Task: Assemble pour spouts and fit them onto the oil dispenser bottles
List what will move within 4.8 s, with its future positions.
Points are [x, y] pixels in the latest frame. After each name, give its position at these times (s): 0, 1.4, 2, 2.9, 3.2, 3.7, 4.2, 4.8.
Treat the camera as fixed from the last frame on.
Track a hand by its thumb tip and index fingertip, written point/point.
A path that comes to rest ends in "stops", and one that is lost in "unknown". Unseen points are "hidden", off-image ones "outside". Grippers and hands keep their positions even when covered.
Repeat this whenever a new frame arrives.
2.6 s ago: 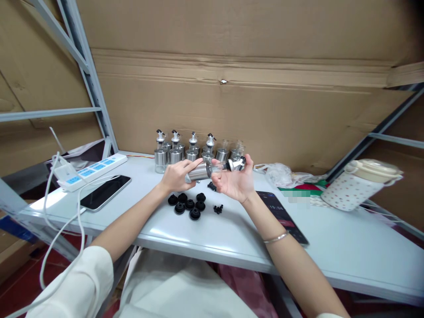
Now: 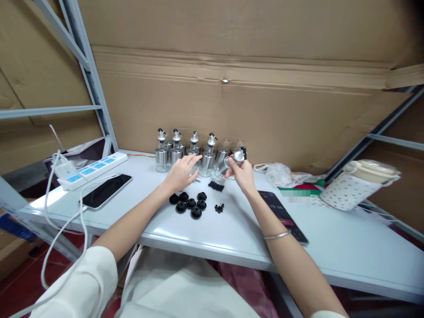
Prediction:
assembled silver and black pour spout: [239, 155] [234, 156] [234, 154] [226, 142] stops
silver spout body: hidden [192, 178] [192, 178] [192, 179] [196, 178] [205, 179] stops
left hand: [197, 169]/[201, 157] [184, 163]/[189, 158] [186, 170]/[189, 167] [189, 179]/[188, 177] [192, 176]/[195, 179] [199, 180]/[201, 182] [202, 184]/[201, 185] [200, 182]/[198, 186]
right hand: [226, 159]/[232, 158] [226, 160]/[225, 160] [229, 159]/[230, 157] [218, 168]/[219, 164] [214, 171]/[214, 171] [208, 174]/[209, 180] [209, 175]/[210, 181] [226, 210]/[221, 206]

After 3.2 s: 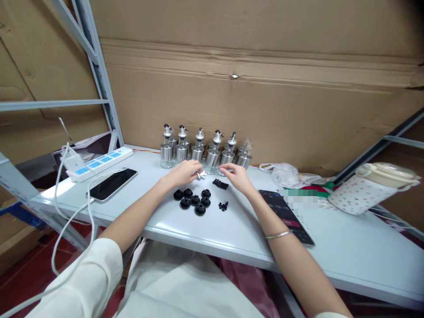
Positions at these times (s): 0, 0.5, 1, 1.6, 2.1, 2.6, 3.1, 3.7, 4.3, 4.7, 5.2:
silver spout body: [201, 175] [210, 176] [211, 177] [211, 176] [211, 177] [213, 177] [213, 177] [212, 176] [213, 176] [214, 176] [216, 172]
small black spout cap: hidden hidden hidden [226, 203] [220, 182] [219, 173] [217, 172] [218, 170] [218, 170] [218, 170] [221, 166]
left hand: [197, 173]/[200, 175] [204, 177]/[206, 179] [206, 181]/[206, 183] [205, 179]/[202, 183] [206, 180]/[202, 183] [206, 180]/[203, 184] [207, 180]/[203, 184] [206, 178]/[205, 181] [207, 179]/[204, 182] [208, 180]/[205, 183] [207, 184]/[208, 183]
right hand: [219, 168]/[219, 169] [213, 171]/[214, 178] [214, 172]/[215, 179] [230, 208]/[225, 204] [220, 184]/[221, 181] [220, 171]/[221, 173] [218, 170]/[218, 172] [218, 167]/[214, 172] [218, 169]/[213, 171] [218, 170]/[213, 172] [221, 163]/[218, 168]

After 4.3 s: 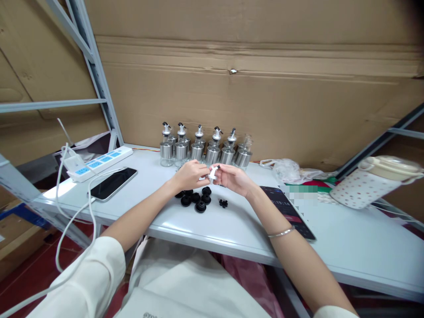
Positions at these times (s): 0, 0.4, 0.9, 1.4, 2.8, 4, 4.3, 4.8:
silver spout body: [213, 173] [213, 173] [216, 169] [222, 165] [219, 161] stops
round black stopper: [206, 191] [206, 191] [206, 191] [207, 190] [210, 165] [215, 163] stops
left hand: [207, 176]/[204, 180] [207, 177]/[205, 180] [207, 181]/[208, 181] [205, 186]/[207, 190] [204, 164]/[203, 165] [210, 167]/[209, 162] stops
right hand: [218, 166]/[213, 169] [218, 167]/[212, 169] [220, 160]/[218, 165] [227, 156]/[224, 161] [225, 158]/[223, 158] stops

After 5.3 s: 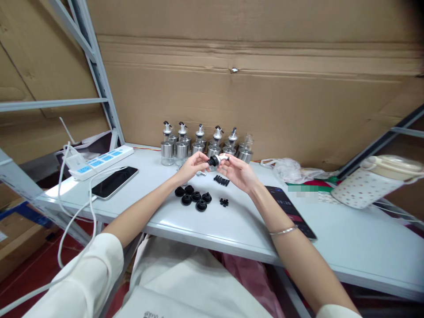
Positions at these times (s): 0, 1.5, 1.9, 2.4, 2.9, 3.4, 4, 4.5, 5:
silver spout body: [221, 159] [213, 168] [213, 169] [212, 171] [211, 172] [210, 174] [212, 174] [212, 172] [212, 161]
round black stopper: [213, 162] [211, 163] [212, 165] [211, 167] [210, 168] [209, 170] [210, 170] [211, 167] [212, 165]
left hand: [211, 165]/[206, 162] [213, 168]/[208, 158] [211, 167]/[208, 159] [210, 171]/[205, 173] [209, 172]/[203, 174] [207, 175]/[203, 175] [207, 175]/[202, 175] [208, 172]/[205, 172] [211, 171]/[211, 163]
right hand: [226, 157]/[224, 156] [213, 169]/[213, 164] [214, 170]/[214, 164] [213, 172]/[212, 166] [213, 173]/[210, 168] [212, 175]/[211, 170] [214, 175]/[214, 171] [213, 173]/[213, 166] [214, 170]/[215, 164]

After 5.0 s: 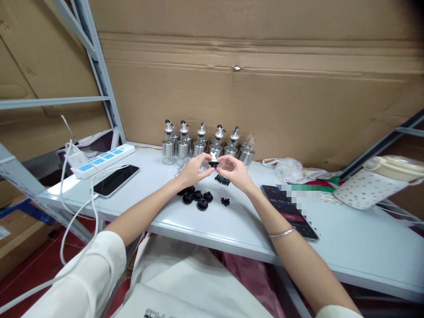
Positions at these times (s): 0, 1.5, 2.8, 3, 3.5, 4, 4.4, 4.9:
silver spout body: [213, 160] [208, 174] [207, 171] [207, 171] [208, 168] [206, 172] stops
round black stopper: [213, 164] [204, 177] [202, 173] [202, 173] [203, 170] hidden hidden hidden
small black spout lever: hidden [217, 178] [214, 170] [212, 171] [214, 167] [212, 169] [211, 167] [211, 165]
left hand: [213, 170]/[212, 162] [214, 182]/[214, 173] [208, 174]/[212, 166] [210, 173]/[213, 166] [213, 168]/[214, 163] [213, 164]/[211, 166] [214, 162]/[209, 165] [213, 158]/[209, 163]
right hand: [215, 169]/[217, 164] [220, 181]/[221, 182] [214, 170]/[215, 168] [213, 169]/[214, 168] [214, 167]/[216, 164] [212, 168]/[216, 166] stops

